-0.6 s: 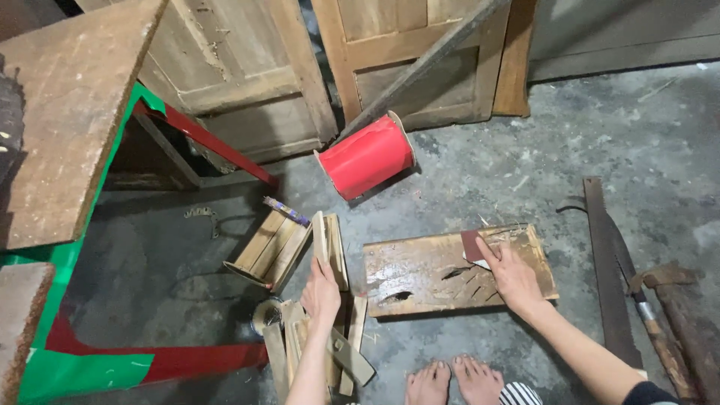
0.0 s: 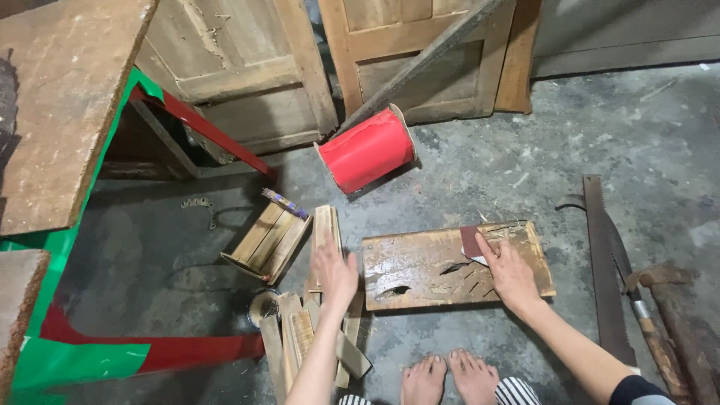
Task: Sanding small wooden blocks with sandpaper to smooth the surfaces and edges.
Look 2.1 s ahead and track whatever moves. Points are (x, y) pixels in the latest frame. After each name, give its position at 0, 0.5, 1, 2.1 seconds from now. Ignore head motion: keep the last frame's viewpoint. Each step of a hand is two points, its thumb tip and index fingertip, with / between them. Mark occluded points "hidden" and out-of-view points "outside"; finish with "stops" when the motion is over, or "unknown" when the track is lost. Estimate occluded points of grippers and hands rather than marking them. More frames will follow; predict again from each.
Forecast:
dark red sandpaper piece: (471, 243) (471, 253) hidden (473, 266)
left hand: (353, 256)/(327, 233) (422, 208)/(419, 195) (427, 175)/(427, 169) (290, 320)/(286, 320)
right hand: (501, 267)/(479, 241) (498, 268)/(477, 246) (397, 301)/(386, 264) (479, 284)/(487, 248)

